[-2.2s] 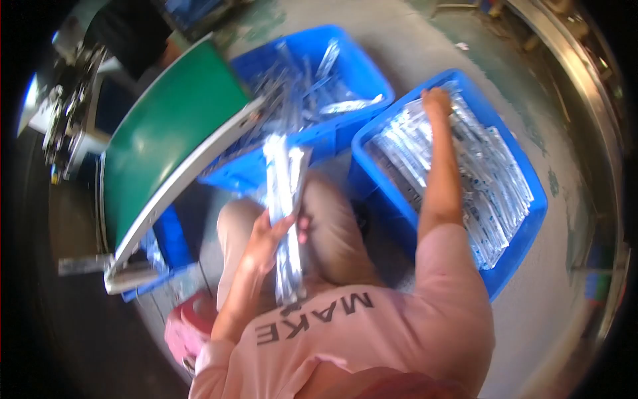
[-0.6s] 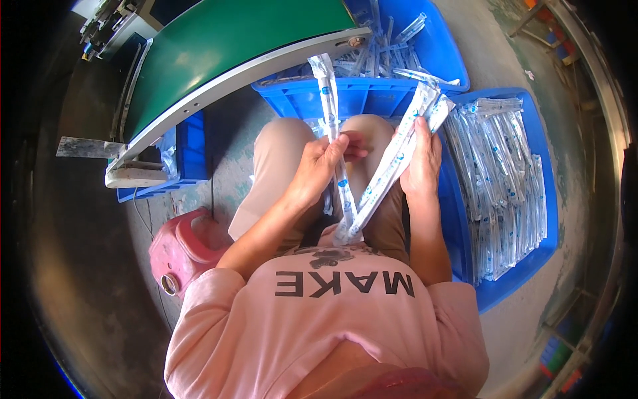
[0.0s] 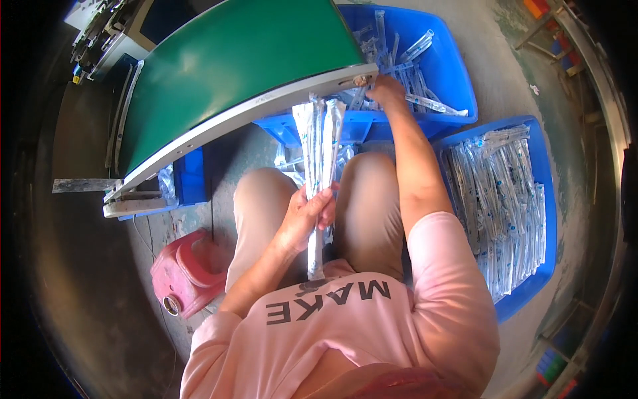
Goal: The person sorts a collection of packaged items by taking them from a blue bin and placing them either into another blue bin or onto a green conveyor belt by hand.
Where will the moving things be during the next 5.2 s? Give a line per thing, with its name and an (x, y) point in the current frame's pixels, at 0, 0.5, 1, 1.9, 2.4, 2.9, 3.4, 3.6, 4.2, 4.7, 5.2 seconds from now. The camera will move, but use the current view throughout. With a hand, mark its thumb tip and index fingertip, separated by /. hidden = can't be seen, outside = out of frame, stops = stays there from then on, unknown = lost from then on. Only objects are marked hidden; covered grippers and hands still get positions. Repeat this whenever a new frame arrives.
bunch of long white plastic packets: (318, 180) (324, 175) (317, 178) (328, 176) (328, 166) (374, 200) (368, 202) (397, 235) (379, 234) (490, 159) (491, 142)
left hand: (329, 188)/(336, 188) (334, 172)/(343, 168) (332, 190)/(331, 187) (343, 185)/(344, 175) (344, 178)/(349, 173) (394, 215)/(395, 204) (378, 219)/(377, 197) (369, 240)/(370, 218) (411, 132)/(404, 123) (363, 146)/(356, 118) (303, 147)/(309, 134)
right hand: (366, 86)/(378, 82) (372, 207)/(375, 209) (353, 89)/(369, 82) (397, 87)/(408, 86) (465, 77)/(464, 79) (427, 156)/(431, 140) (386, 213)/(399, 177) (389, 208)/(390, 190) (353, 252)/(343, 251) (483, 149)/(480, 149) (468, 152)/(469, 156)

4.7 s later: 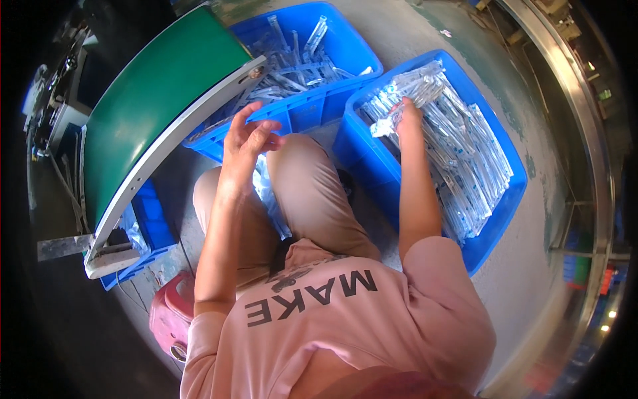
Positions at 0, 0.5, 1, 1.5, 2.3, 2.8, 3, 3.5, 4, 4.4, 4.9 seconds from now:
bunch of long white plastic packets: (409, 100) (409, 88) (394, 88) (394, 88) (394, 88) (394, 88) (394, 88) (394, 88) hidden hidden hidden
bunch of long white plastic packets: hidden (93, 151) (93, 151) (123, 95) (270, 164) (270, 173) (264, 177) (229, 173) (222, 168) (233, 158) (239, 156)
left hand: (268, 122)/(260, 105) (226, 146)/(229, 135) (109, 169)/(97, 171) (183, 99)/(173, 93) (271, 155)/(273, 143) (262, 166)/(265, 155) (261, 167)/(265, 157) (250, 171)/(254, 166) (233, 164)/(239, 165) (246, 160)/(252, 163) (257, 160)/(263, 160)
right hand: (402, 96)/(400, 98) (392, 106)/(396, 111) (240, 32)/(244, 30) (159, 91)/(164, 73) (297, 172)/(293, 175) (305, 181)/(297, 173) (303, 184)/(294, 176) (284, 191)/(288, 191) (269, 99)/(271, 96) (298, 88)/(303, 88) (327, 72)/(329, 76)

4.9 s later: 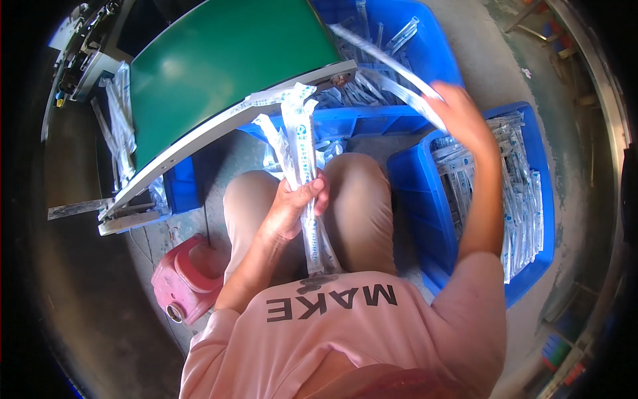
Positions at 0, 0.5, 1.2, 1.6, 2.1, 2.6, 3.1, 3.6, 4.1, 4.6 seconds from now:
bunch of long white plastic packets: (304, 180) (328, 189) (241, 163) (261, 177) (189, 228) (207, 217) (254, 149) (393, 163) (308, 170) (289, 187)
bunch of long white plastic packets: (120, 120) (120, 120) (120, 120) (120, 120) (237, 26) (186, 77) (324, 263) (371, 265) (519, 172) (506, 157)
left hand: (321, 180)/(326, 178) (346, 217)/(351, 184) (270, 188)/(274, 173) (268, 173)/(285, 155) (200, 248)/(211, 222) (217, 243)/(233, 216) (241, 147)/(274, 113) (374, 190)/(387, 169) (324, 182)/(324, 180) (299, 194)/(303, 192)
right hand: (424, 99)/(423, 103) (390, 192)/(387, 189) (409, 49)/(413, 42) (288, 182)/(271, 156) (210, 34)/outside (184, 81)/(192, 61) (334, 280)/(323, 244) (359, 257)/(352, 246) (512, 159)/(513, 161) (508, 148)/(510, 152)

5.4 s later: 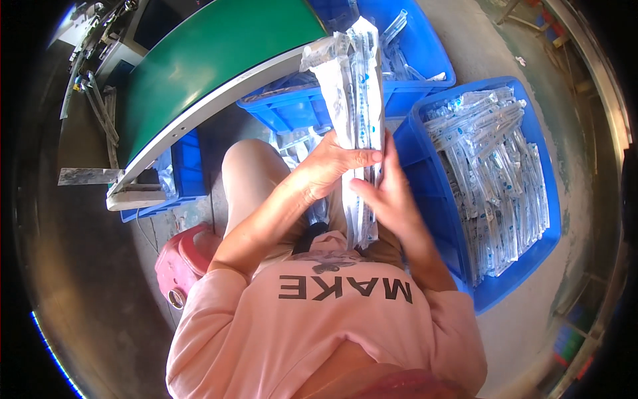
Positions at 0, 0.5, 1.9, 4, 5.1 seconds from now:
bunch of long white plastic packets: (359, 140) (326, 178) (453, 160) (474, 123) (477, 110)
left hand: (379, 153)/(380, 135) (295, 71)/(337, 81) (345, 96)/(335, 51) (430, 123)/(448, 105) (308, 125)/(315, 108)
right hand: (367, 167)/(388, 128) (329, 234)/(326, 211) (437, 167)/(439, 163) (479, 131)/(481, 135) (338, 52)/(335, 48)

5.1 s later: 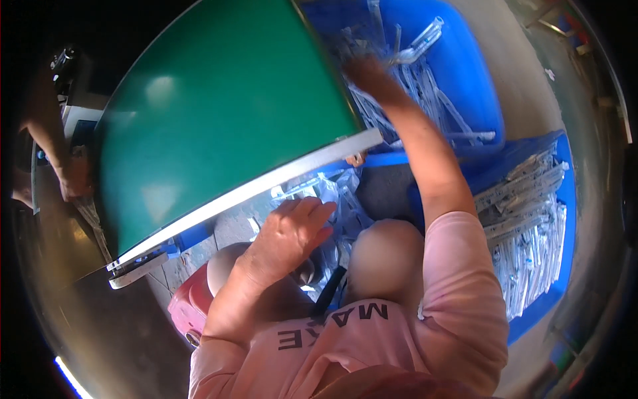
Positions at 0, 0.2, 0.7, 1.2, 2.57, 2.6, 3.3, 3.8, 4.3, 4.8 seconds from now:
bunch of long white plastic packets: hidden (433, 44) (377, 69) (361, 94) (407, 86) (414, 80) (509, 59) (374, 279) (416, 309) (371, 304)
left hand: (323, 230)/(332, 209) (322, 237)/(328, 215) (331, 237)/(337, 216) (332, 241)/(341, 218) (343, 246)/(349, 225) (343, 246)/(348, 226) (393, 174)/(395, 142) (396, 290)/(401, 257) (413, 343)/(421, 325) (397, 324)/(403, 285)
right hand: (354, 72)/(349, 66) (416, 34)/(417, 31) (378, 79)/(380, 76) (349, 104)/(353, 98) (382, 79)/(383, 72) (390, 76)/(390, 69) (502, 58)/(487, 45) (443, 290)/(437, 260) (530, 235)/(535, 183) (406, 292)/(404, 278)

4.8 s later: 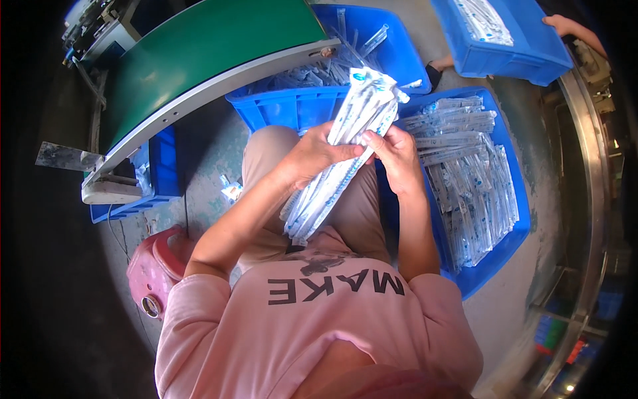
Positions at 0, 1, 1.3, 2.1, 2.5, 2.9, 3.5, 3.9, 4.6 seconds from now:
bunch of long white plastic packets: (341, 155) (338, 165) (339, 166) (341, 167) (341, 168) (343, 168) (345, 169) (346, 170) (355, 172)
left hand: (365, 152)/(363, 134) (346, 154)/(347, 140) (340, 149)/(343, 142) (335, 141)/(343, 140) (338, 151)/(342, 143) (334, 149)/(337, 141) (335, 150)/(336, 141) (335, 151)/(333, 145) (339, 149)/(339, 146)
right hand: (367, 136)/(363, 131) (360, 142)/(363, 138) (378, 141)/(371, 138) (358, 137)/(358, 130) (353, 142)/(354, 132) (361, 146)/(365, 131) (362, 144)/(363, 127) (369, 145)/(367, 130) (373, 141)/(368, 130)

